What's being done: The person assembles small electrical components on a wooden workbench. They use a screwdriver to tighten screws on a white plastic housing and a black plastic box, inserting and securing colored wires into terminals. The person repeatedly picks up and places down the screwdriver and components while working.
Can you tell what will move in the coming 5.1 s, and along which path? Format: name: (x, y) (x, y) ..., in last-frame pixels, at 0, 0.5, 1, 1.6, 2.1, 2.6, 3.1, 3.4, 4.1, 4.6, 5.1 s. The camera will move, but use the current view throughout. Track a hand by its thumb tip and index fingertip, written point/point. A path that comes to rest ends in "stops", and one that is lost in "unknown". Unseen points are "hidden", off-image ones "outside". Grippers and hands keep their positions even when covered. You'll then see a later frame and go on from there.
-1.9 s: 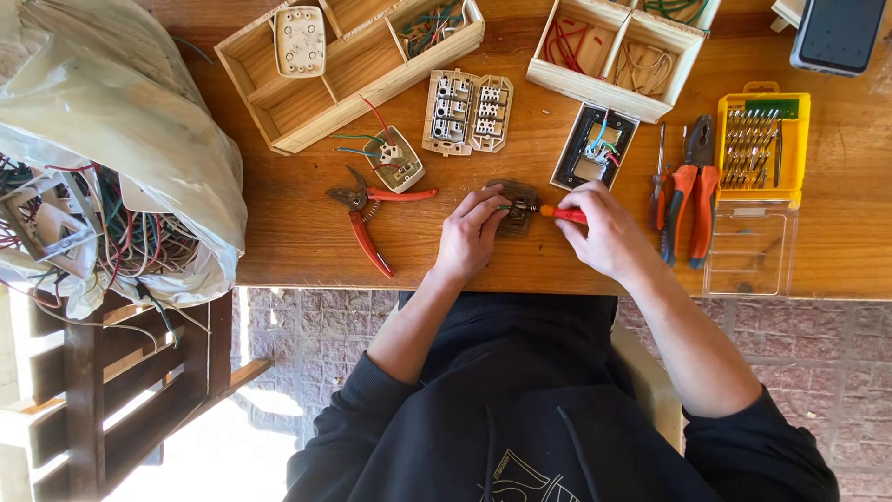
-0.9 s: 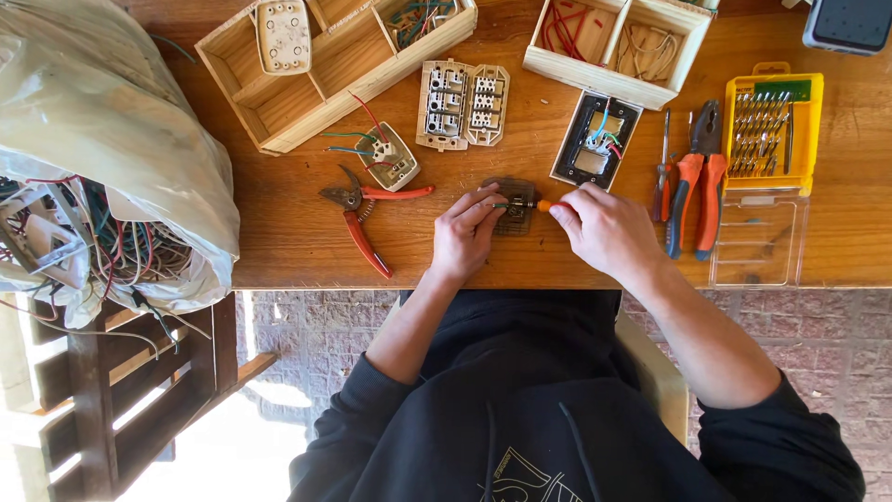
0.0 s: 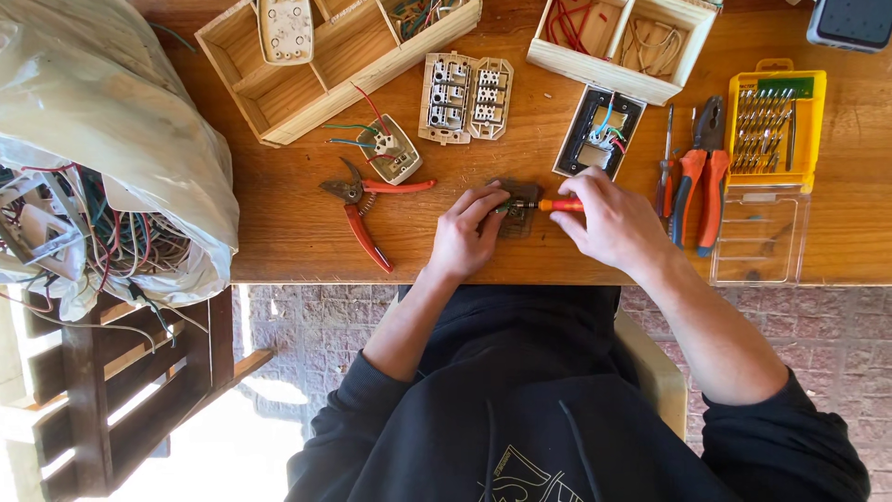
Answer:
red-handled screwdriver: (555, 205) (554, 212) (557, 207) (550, 208) (555, 205) (557, 205) (549, 209) (544, 211) (563, 226) (558, 213) (584, 220)
left hand: (502, 209)/(508, 194) (510, 219)/(514, 199) stops
right hand: (560, 216)/(564, 193) (556, 215)/(564, 210) (558, 217)/(561, 205) (554, 205)/(559, 220) (555, 215)/(557, 200) (552, 211)/(555, 202) (548, 209)/(551, 215) (548, 214)/(551, 217) (559, 225)/(558, 223) (569, 208)/(576, 203) (577, 96)/(575, 77)

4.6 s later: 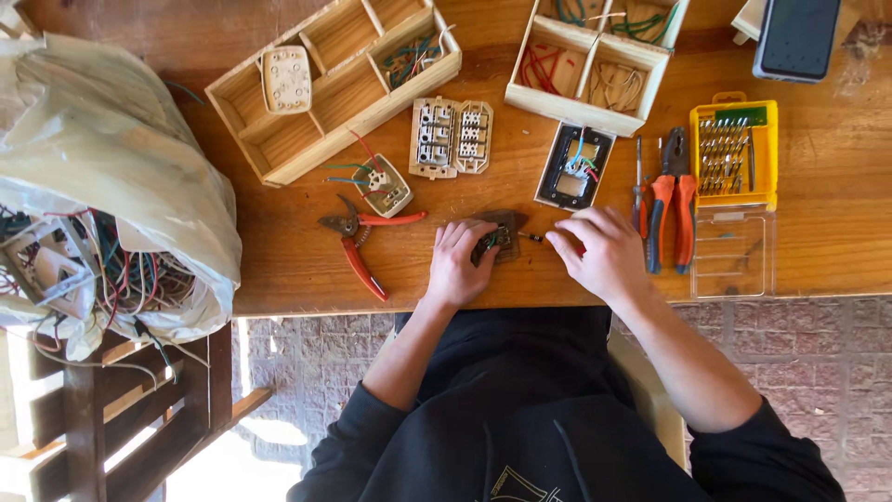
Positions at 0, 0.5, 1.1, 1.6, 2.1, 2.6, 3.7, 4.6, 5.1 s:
short red wire: hidden hidden hidden hidden hidden (534, 70) (517, 224) (513, 229) (509, 230)
right hand: (551, 232)/(557, 227) (550, 132)/(547, 115) (567, 96)/(563, 107) (592, 77)/(586, 67) (587, 81)/(580, 80) (549, 86)/(546, 84) (521, 220)/(520, 208) (521, 215)/(520, 212) (513, 217)/(512, 212)

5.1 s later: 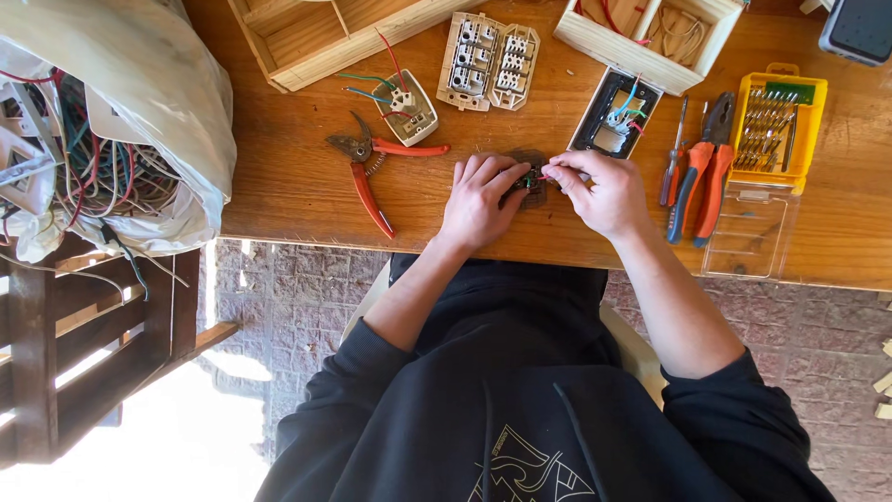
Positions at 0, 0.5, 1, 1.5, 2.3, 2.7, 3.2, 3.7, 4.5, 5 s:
short red wire: (545, 177) (539, 177) (619, 184) (585, 221) (573, 226) (566, 235) (561, 234) (555, 239) stops
left hand: (524, 190)/(528, 166) (524, 190)/(528, 168) (537, 201)/(547, 180) (564, 238)/(571, 248) (567, 256)/(573, 264) (567, 253)/(573, 262) (533, 225)/(549, 228) (542, 238)/(542, 240) (533, 238)/(537, 246) (532, 237)/(533, 246)
right hand: (551, 163)/(552, 158) (543, 173)/(542, 168) (619, 184)/(614, 178) (583, 228)/(572, 225) (570, 227)/(571, 224) (562, 232)/(567, 226) (563, 233)/(563, 229) (563, 235)/(578, 251) (566, 231)/(572, 229) (560, 231)/(573, 232)

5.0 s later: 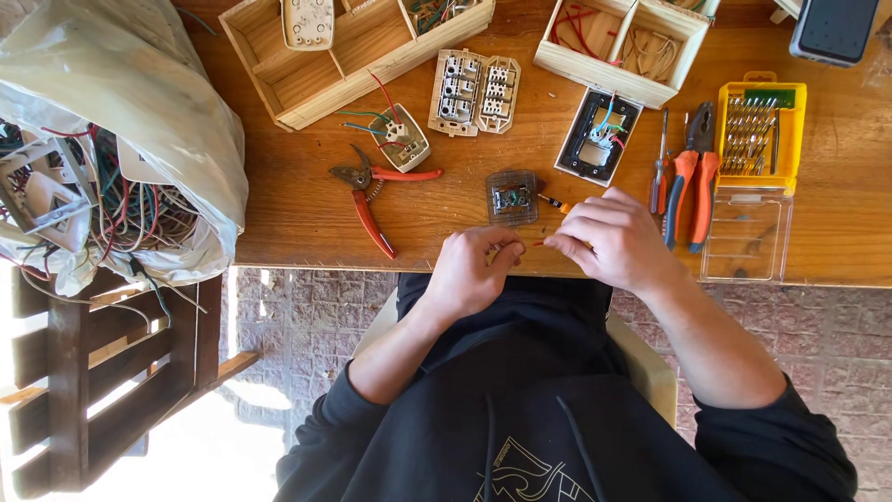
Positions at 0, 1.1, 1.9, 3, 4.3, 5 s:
short red wire: (538, 243) (530, 241) (550, 202) (533, 188) (513, 202) (519, 202)
left hand: (519, 246)/(521, 254) (513, 241)/(514, 238) (513, 221)/(499, 173) (517, 210)/(514, 186) (518, 214)/(516, 179) (526, 206)/(531, 194)
right hand: (545, 239)/(559, 239) (539, 248)/(542, 238) (539, 202)/(541, 200) (531, 185)/(532, 182) (560, 203)/(563, 191) (572, 220)/(573, 208)

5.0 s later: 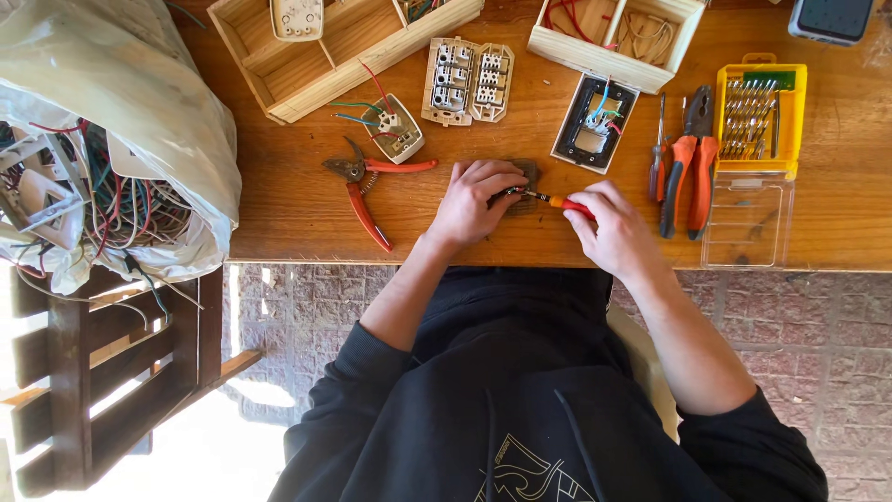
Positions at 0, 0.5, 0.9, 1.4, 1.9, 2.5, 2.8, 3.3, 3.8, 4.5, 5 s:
red-handled screwdriver: (562, 204) (556, 206) (558, 203) (560, 199) (551, 195) (559, 201) (560, 198) (550, 198) (556, 212) (574, 188) (571, 203)
small dark plastic socket box: (516, 187) (518, 187) (517, 186) (515, 185) (516, 185) (516, 186) (515, 185) (515, 185) (515, 185) (519, 168) (522, 155)
short red wire: (513, 192) (512, 191) (512, 190) (513, 190) (513, 190) (513, 191) (512, 189) (512, 190) (510, 189) (520, 172) (523, 159)
left hand: (520, 196)/(525, 184) (521, 195)/(525, 184) (519, 197)/(524, 185) (520, 196)/(524, 184) (519, 196)/(524, 184) (519, 196)/(524, 186) (518, 196)/(522, 185) (517, 196)/(523, 185) (517, 194)/(523, 184) (510, 184)/(516, 154) (514, 171)/(515, 142)
right hand: (567, 210)/(568, 198) (553, 220)/(564, 198) (551, 217)/(565, 195) (551, 202)/(562, 196) (553, 194)/(558, 195) (548, 201)/(552, 198) (547, 209)/(559, 194) (544, 196)/(555, 220) (543, 194)/(544, 223) (560, 195)/(580, 179) (639, 52)/(641, 40)

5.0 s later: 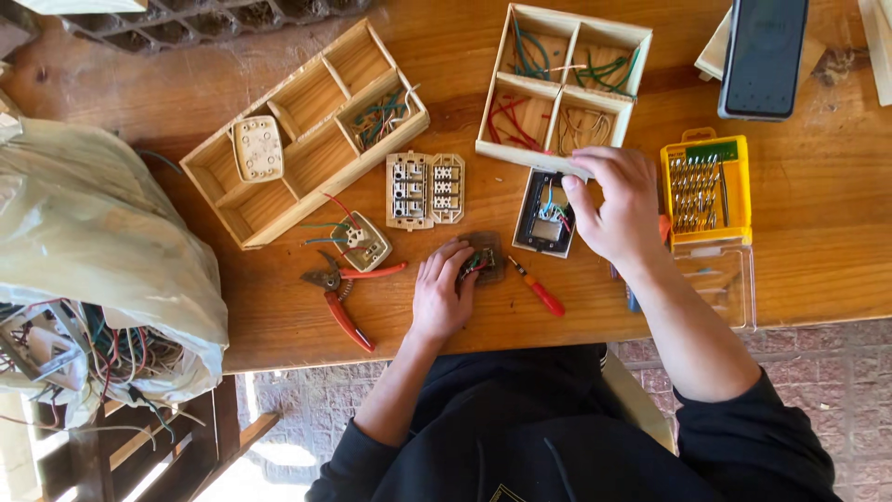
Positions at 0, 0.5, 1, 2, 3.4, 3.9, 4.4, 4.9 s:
short blue wire: hidden hidden hidden (512, 65) (530, 52) (526, 144) (482, 291) (489, 330)
square four-compartment wooden box: (563, 89) (563, 89) (563, 89) (563, 89) (557, 108) stops
left hand: (477, 271)/(472, 248) (481, 262)/(476, 240) (476, 260)/(475, 239) (471, 262)/(473, 237) (476, 265)/(474, 239) (470, 275)/(464, 234) (471, 301)/(470, 294) (477, 339)/(472, 334)
right hand: (568, 174)/(570, 161) (560, 169)/(556, 175) (533, 93)/(531, 80) (536, 75)/(542, 87) (553, 64)/(550, 74) (546, 141)/(541, 129) (490, 293)/(487, 292) (505, 325)/(507, 321)

